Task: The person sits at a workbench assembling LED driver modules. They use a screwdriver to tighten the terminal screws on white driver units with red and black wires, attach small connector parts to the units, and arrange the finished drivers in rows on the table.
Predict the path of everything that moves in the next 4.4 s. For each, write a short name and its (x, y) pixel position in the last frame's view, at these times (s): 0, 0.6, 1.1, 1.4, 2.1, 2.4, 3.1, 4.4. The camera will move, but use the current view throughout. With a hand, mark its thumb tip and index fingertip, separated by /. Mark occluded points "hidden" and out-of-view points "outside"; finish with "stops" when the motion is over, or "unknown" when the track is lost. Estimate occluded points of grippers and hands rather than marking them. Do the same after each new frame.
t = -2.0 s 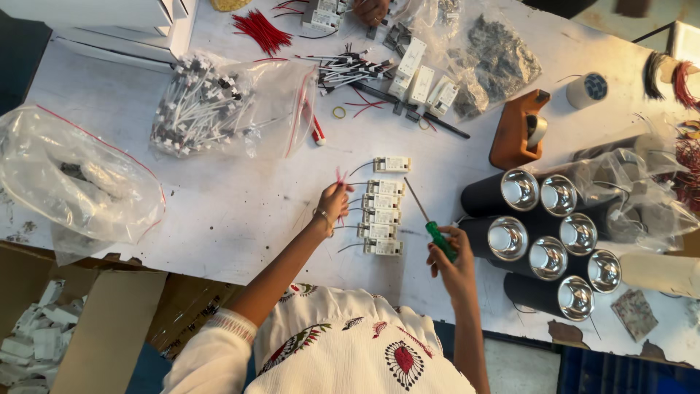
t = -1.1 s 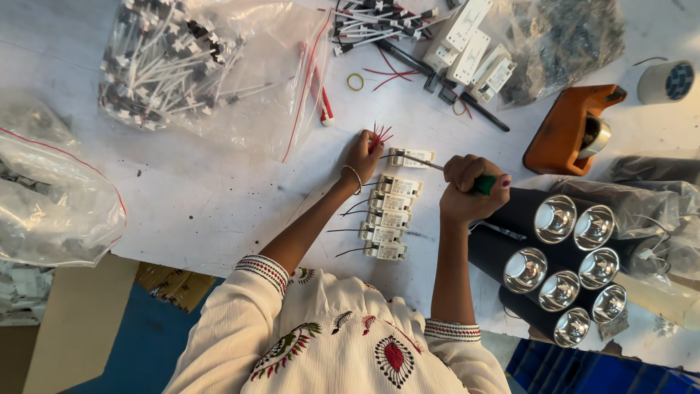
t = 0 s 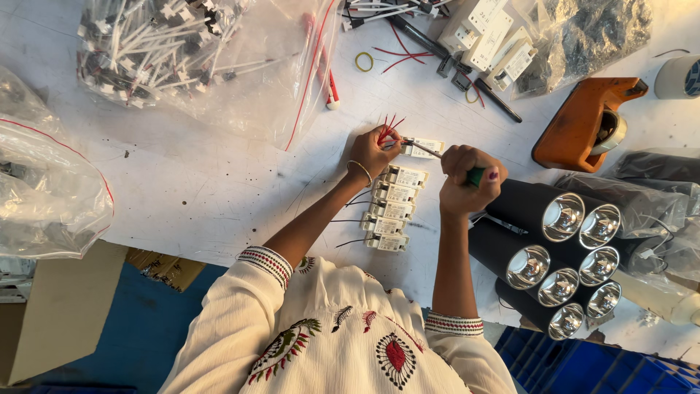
green-handled screwdriver: (457, 164) (467, 164) (461, 188) (446, 202) (441, 201) (438, 200) (450, 198) (446, 200)
bunch of short red wires: (387, 132) (390, 134) (376, 119) (363, 121) (391, 158) (387, 155) (382, 154) (381, 159)
left hand: (402, 141)/(399, 137) (407, 140)/(403, 136) (384, 116)/(387, 120) (363, 123)/(368, 120) (396, 162)/(391, 157) stops
right hand: (495, 170)/(461, 182) (513, 167)/(476, 179) (511, 196)/(469, 202) (485, 212)/(454, 218) (472, 208)/(448, 215) (470, 206)/(444, 212) (487, 202)/(456, 210) (479, 208)/(448, 211)

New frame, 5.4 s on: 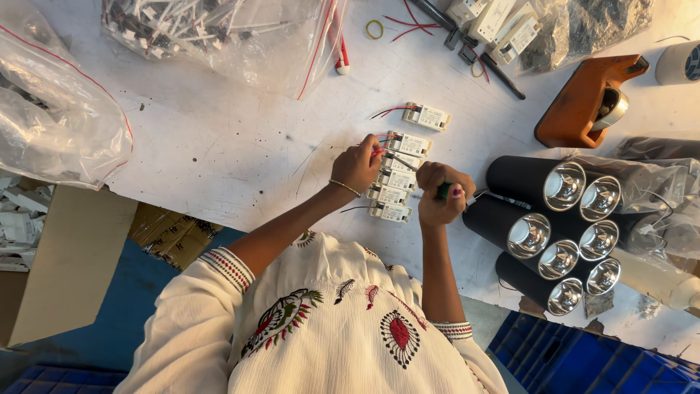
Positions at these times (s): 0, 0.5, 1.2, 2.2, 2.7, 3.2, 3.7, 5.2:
green-handled screwdriver: (431, 181) (429, 182) (428, 181) (364, 294) (328, 347) (327, 329) (324, 281) (456, 249)
bunch of short red wires: (377, 152) (380, 148) (380, 143) (317, 144) (302, 157) (283, 165) (294, 192) (380, 90)
white LED driver module: (427, 117) (427, 117) (427, 117) (427, 117) (427, 117) (427, 117) (427, 117) (430, 142)
white-topped stool: hidden hidden hidden outside outside (339, 379) (349, 323) hidden
left hand: (381, 154)/(376, 147) (385, 152)/(381, 148) (392, 144)/(383, 144) (328, 145)/(317, 146) (311, 164)/(305, 156) (286, 168)/(288, 163) (292, 192)/(295, 188) (411, 146)/(416, 124)
right hand: (457, 186)/(433, 194) (456, 190)/(432, 197) (450, 181)/(429, 180) (375, 271)/(372, 276) (325, 332)/(325, 334) (324, 337)/(318, 327) (304, 275)/(306, 274) (436, 227)/(441, 235)

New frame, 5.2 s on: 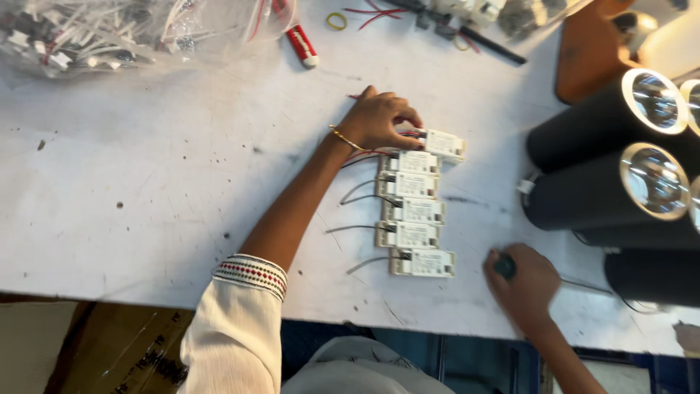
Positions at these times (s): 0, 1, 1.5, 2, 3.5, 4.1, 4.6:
green-handled screwdriver: (536, 275) (564, 294) (599, 340) (569, 344) (576, 338) (570, 327) (561, 272)
bunch of short red wires: (361, 98) (391, 290) (401, 290) (416, 297) (429, 293) (435, 294) (387, 267)
white LED driver module: (440, 143) (441, 172) stops
left hand: (418, 150)/(415, 129) (403, 299)/(396, 289) (420, 304)/(411, 299) (427, 305)/(422, 294) (436, 299)/(427, 293) (439, 299)/(431, 295) (388, 279)/(383, 281)
right hand: (493, 253)/(504, 262) (518, 283)/(518, 276) outside outside/(658, 387) (692, 387)/(679, 376) (688, 371)/(662, 350) outside/(654, 292)

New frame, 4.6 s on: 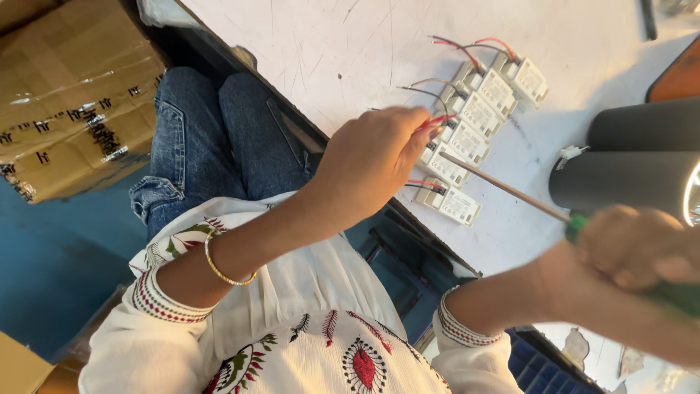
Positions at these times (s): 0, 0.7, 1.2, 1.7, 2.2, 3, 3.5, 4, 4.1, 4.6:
green-handled screwdriver: (572, 223) (558, 205) (555, 204) (555, 200) (555, 205) (552, 207) (554, 204) (585, 178) (587, 160) (583, 155)
bunch of short red wires: (433, 124) (420, 132) (417, 131) (427, 131) (427, 135) (435, 152) (438, 142) (434, 123) (433, 109) (428, 112)
left hand: (429, 134)/(415, 140) (427, 137)/(423, 123) (421, 151)/(413, 143) (425, 150)/(418, 146) (425, 152)/(418, 150) (414, 154)/(426, 150) (420, 154)/(422, 141) (430, 123)/(424, 125) (428, 111)/(427, 109) (452, 105)/(444, 100)
right hand: outside/(653, 266) outside/(637, 236) outside/(630, 239) outside/(644, 221) outside/(643, 231) outside/(649, 235) outside/(650, 231) outside/(674, 200) outside/(672, 175) outside/(658, 180)

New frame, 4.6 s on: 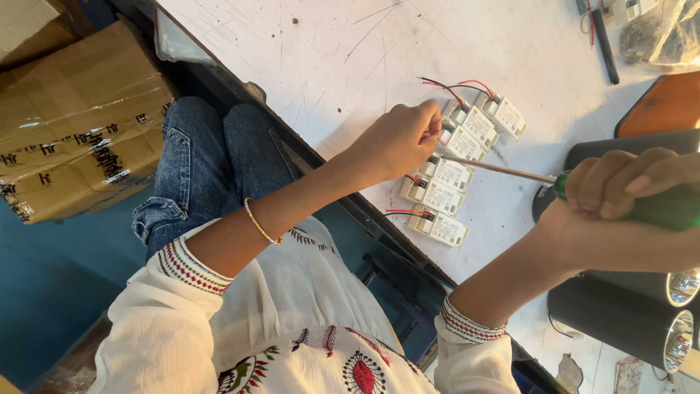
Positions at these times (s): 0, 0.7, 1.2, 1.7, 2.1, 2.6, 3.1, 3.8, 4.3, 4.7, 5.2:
green-handled screwdriver: (559, 183) (546, 186) (545, 184) (546, 185) (538, 182) (561, 133) (557, 138) (549, 139) (545, 142) stops
left hand: (441, 136)/(434, 133) (426, 152)/(420, 151) (428, 150)/(423, 152) (428, 157)/(425, 160) (431, 146)/(430, 146) (457, 107)/(462, 90) (441, 114)/(441, 111) (437, 126)/(435, 124) (436, 127)/(435, 124) (439, 124)/(438, 125) (444, 121)/(440, 120)
right hand: outside/(625, 206) outside/(608, 206) outside/(607, 206) outside/(610, 208) outside/(602, 194) outside/(642, 133) outside/(640, 136) outside/(626, 136) outside/(619, 138) (693, 115)/(604, 136) outside/(609, 132)

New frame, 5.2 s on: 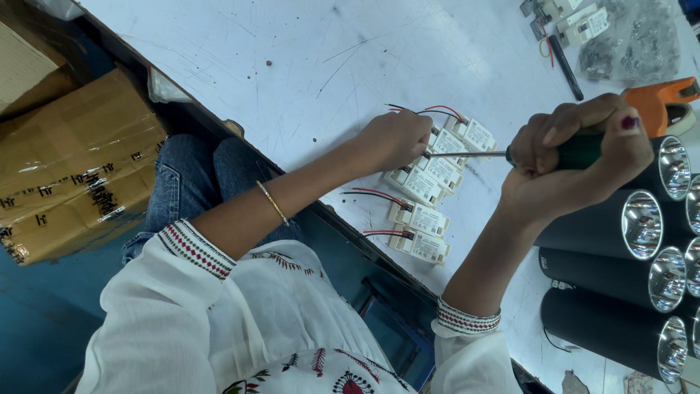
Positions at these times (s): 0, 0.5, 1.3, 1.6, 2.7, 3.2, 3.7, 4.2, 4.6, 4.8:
green-handled screwdriver: (512, 154) (520, 151) (494, 148) (504, 139) (516, 179) stops
small grey terminal cover: hidden hidden hidden hidden (419, 211) (441, 230) (407, 245) stops
left hand: (421, 144)/(418, 143) (427, 151)/(423, 145) (383, 29)/(379, 38) (388, 29)/(378, 35) (413, 227)/(423, 204) (410, 252)/(426, 223) (383, 242)/(389, 237) (384, 244)/(391, 240) (383, 246)/(389, 242) (390, 241)/(393, 230)
right hand: (641, 130)/(562, 146) (650, 117)/(578, 138) (487, 124)/(494, 142) (504, 103)/(522, 105) (438, 218)/(435, 199) (427, 241)/(446, 211) (401, 265)/(411, 226) (403, 262)/(404, 224) stops

